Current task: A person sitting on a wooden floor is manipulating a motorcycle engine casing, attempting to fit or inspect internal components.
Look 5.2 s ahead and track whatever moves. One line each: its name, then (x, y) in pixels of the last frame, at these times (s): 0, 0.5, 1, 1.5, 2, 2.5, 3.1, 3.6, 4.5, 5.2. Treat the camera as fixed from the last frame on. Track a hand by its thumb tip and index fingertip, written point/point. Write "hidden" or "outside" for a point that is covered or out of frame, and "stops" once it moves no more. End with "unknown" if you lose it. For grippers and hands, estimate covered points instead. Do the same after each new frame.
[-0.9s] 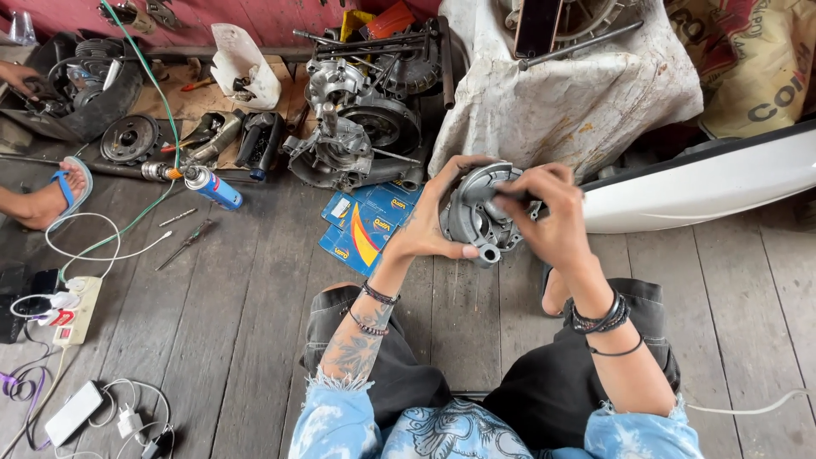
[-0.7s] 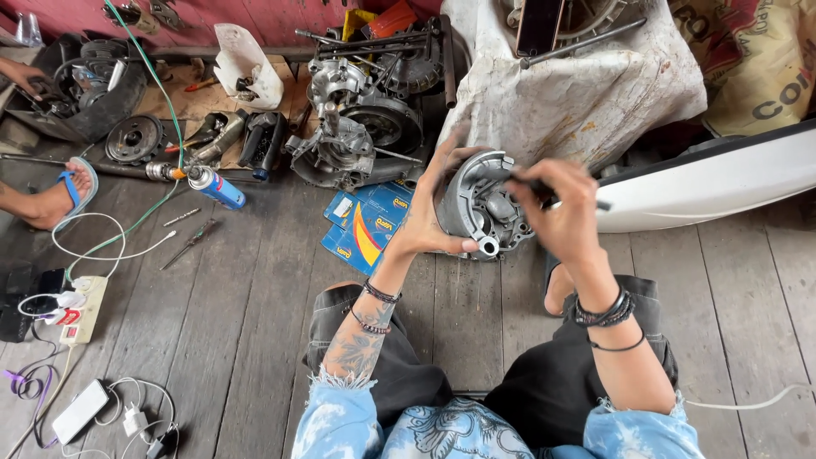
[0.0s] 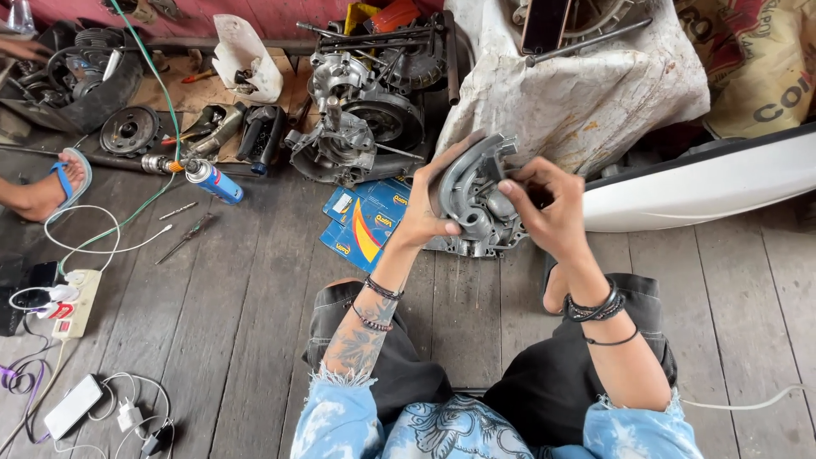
curved metal brake shoe: (459, 182) (478, 169) (470, 164) (476, 170) (448, 165) (477, 182) (483, 177) stops
small dark-handled brush: (520, 182) (510, 189) (520, 165) (535, 169) (624, 147) (602, 145) (528, 178) (533, 173) (520, 189) (518, 189)
left hand: (461, 247)/(482, 137) (411, 189)/(493, 138) (414, 175)/(486, 138) (451, 197)/(495, 138) (382, 160)/(479, 132) (416, 177)/(503, 155) (460, 183)/(497, 151) (445, 175)/(496, 151) (444, 184)/(501, 160) (447, 191)/(504, 149)
right hand: (499, 182)/(509, 184) (485, 191)/(488, 183) (489, 174)/(509, 167) (492, 185)/(509, 177) (589, 137)/(611, 142) (576, 144)/(597, 139) (506, 182)/(528, 175) (511, 180)/(533, 172) (482, 203)/(502, 186) (482, 199)/(505, 187)

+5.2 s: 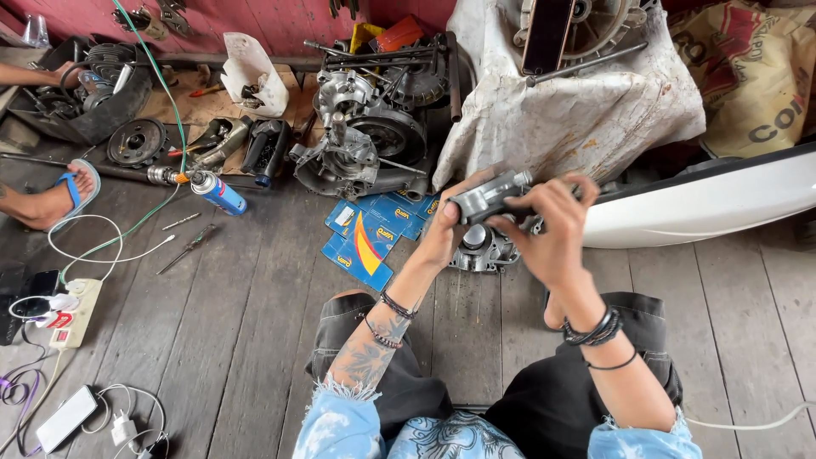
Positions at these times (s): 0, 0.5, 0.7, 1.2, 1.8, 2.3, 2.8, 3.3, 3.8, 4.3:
curved metal brake shoe: (490, 196) (487, 192) (489, 192) (486, 205) (498, 212) (502, 213) (504, 210) (496, 204) stops
small dark-handled brush: (520, 208) (514, 210) (522, 217) (564, 192) (528, 218) (532, 218) (541, 215) (528, 231) (520, 237) (521, 236)
left hand: (451, 210)/(507, 169) (449, 212)/(502, 162) (475, 229)/(492, 157) (527, 264)/(470, 134) (522, 246)/(500, 160) (521, 247)/(510, 165) (521, 244)/(511, 163) (519, 235)/(499, 155) (499, 230)/(497, 154) (517, 228)/(499, 159)
right hand: (485, 217)/(508, 206) (482, 220)/(502, 206) (501, 226)/(512, 214) (546, 184)/(553, 181) (508, 219)/(513, 232) (515, 208)/(514, 224) (520, 205)/(521, 219) (502, 225)/(511, 233) (507, 239)/(517, 244) (506, 236)/(525, 233)

